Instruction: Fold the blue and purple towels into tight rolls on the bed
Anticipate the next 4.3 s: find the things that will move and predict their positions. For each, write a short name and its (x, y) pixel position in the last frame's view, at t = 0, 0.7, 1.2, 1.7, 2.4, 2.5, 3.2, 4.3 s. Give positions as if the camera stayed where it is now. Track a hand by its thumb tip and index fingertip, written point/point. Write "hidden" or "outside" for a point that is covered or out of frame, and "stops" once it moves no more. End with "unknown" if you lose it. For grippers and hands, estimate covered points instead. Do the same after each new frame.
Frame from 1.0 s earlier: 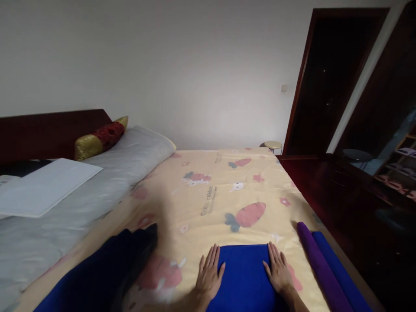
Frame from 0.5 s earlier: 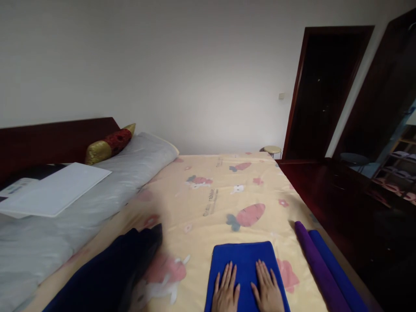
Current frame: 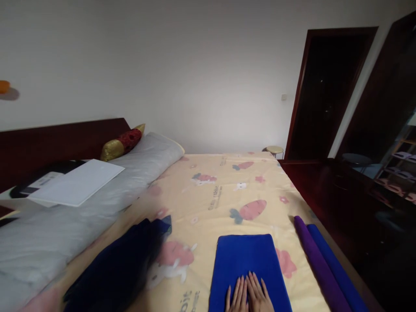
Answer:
left hand: (243, 295)/(247, 278) outside/(248, 295) outside/(220, 308) outside/(220, 310) outside outside/(233, 304) (245, 306)/(248, 283) (242, 261)/(246, 247)
right hand: (248, 293)/(245, 276) outside/(241, 298) outside/(273, 296) outside/(284, 302) outside/(284, 308) outside/(270, 299) (250, 306)/(248, 283) (247, 262)/(245, 247)

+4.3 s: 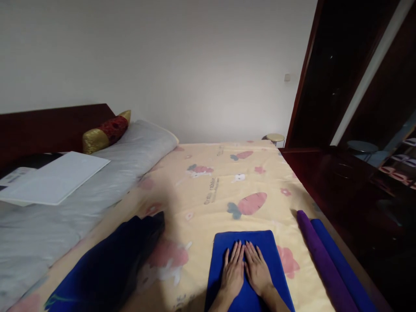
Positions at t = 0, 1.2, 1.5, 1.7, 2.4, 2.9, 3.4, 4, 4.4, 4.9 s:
left hand: (240, 263)/(244, 247) outside outside outside outside outside outside outside outside outside
right hand: (245, 264)/(244, 247) outside outside outside outside outside outside outside outside outside

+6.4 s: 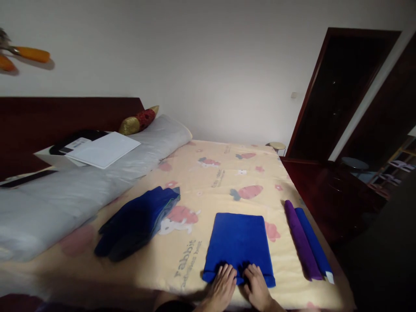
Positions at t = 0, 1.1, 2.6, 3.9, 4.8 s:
left hand: (233, 282)/(236, 272) (219, 267)/(221, 259) (220, 293)/(232, 274) (212, 260)/(215, 254) (228, 263)/(231, 252)
right hand: (248, 288)/(241, 279) (265, 283)/(255, 266) (257, 298)/(246, 276) (255, 272)/(252, 256) (242, 269)/(239, 255)

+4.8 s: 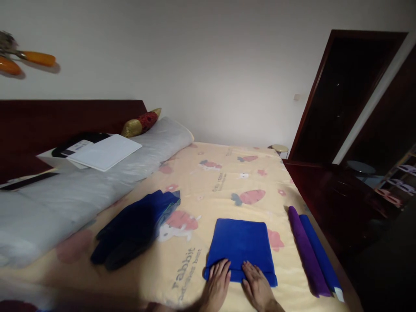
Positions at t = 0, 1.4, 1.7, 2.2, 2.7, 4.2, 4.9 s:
left hand: (228, 274)/(232, 262) (229, 267)/(230, 255) (215, 269)/(215, 258) (215, 276)/(225, 261) (225, 260)/(228, 253) (228, 262)/(232, 250) (217, 270)/(224, 258)
right hand: (244, 282)/(240, 266) (252, 278)/(250, 261) (271, 278)/(268, 261) (263, 278)/(258, 271) (250, 266)/(246, 256) (248, 262)/(246, 251) (264, 272)/(259, 261)

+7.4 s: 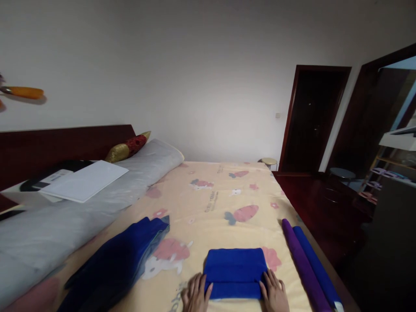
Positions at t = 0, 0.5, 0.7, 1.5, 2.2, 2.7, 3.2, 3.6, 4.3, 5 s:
blue towel: (235, 274) (236, 273) (236, 272) (234, 280) (235, 280) (234, 278) (234, 284) (233, 283) (234, 279) (233, 280)
left hand: (207, 286)/(206, 274) (211, 303)/(224, 284) (215, 293)/(225, 279) (214, 292)/(216, 281) (208, 288)/(207, 275) (213, 300)/(224, 282) (226, 300)/(232, 282) (210, 292)/(211, 280) (214, 302)/(224, 279) (220, 290)/(228, 269)
right hand: (262, 285)/(262, 273) (261, 299)/(253, 285) (259, 291)/(254, 283) (254, 290)/(252, 281) (264, 284)/(262, 276) (257, 299)/(252, 283) (241, 301)/(236, 284) (254, 286)/(254, 277) (250, 293)/(247, 279) (245, 291)/(239, 268)

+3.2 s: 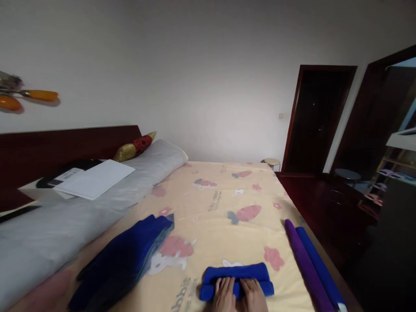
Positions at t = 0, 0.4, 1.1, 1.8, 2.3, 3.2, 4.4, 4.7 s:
blue towel: (237, 281) (236, 280) (236, 276) (236, 276) (237, 273) (236, 282) (271, 293) (284, 290)
left hand: (229, 296)/(235, 279) (213, 288)/(213, 276) (217, 297)/(227, 275) (222, 286)/(231, 266) (213, 284)/(225, 265) (212, 293)/(223, 270) outside/(240, 290) outside/(244, 298)
right hand: (243, 297)/(238, 280) (256, 284)/(256, 274) (252, 290)/(249, 276) (247, 288)/(241, 266) (258, 282)/(251, 263) (259, 289)/(252, 271) (271, 272)/(270, 261) (288, 269)/(286, 258)

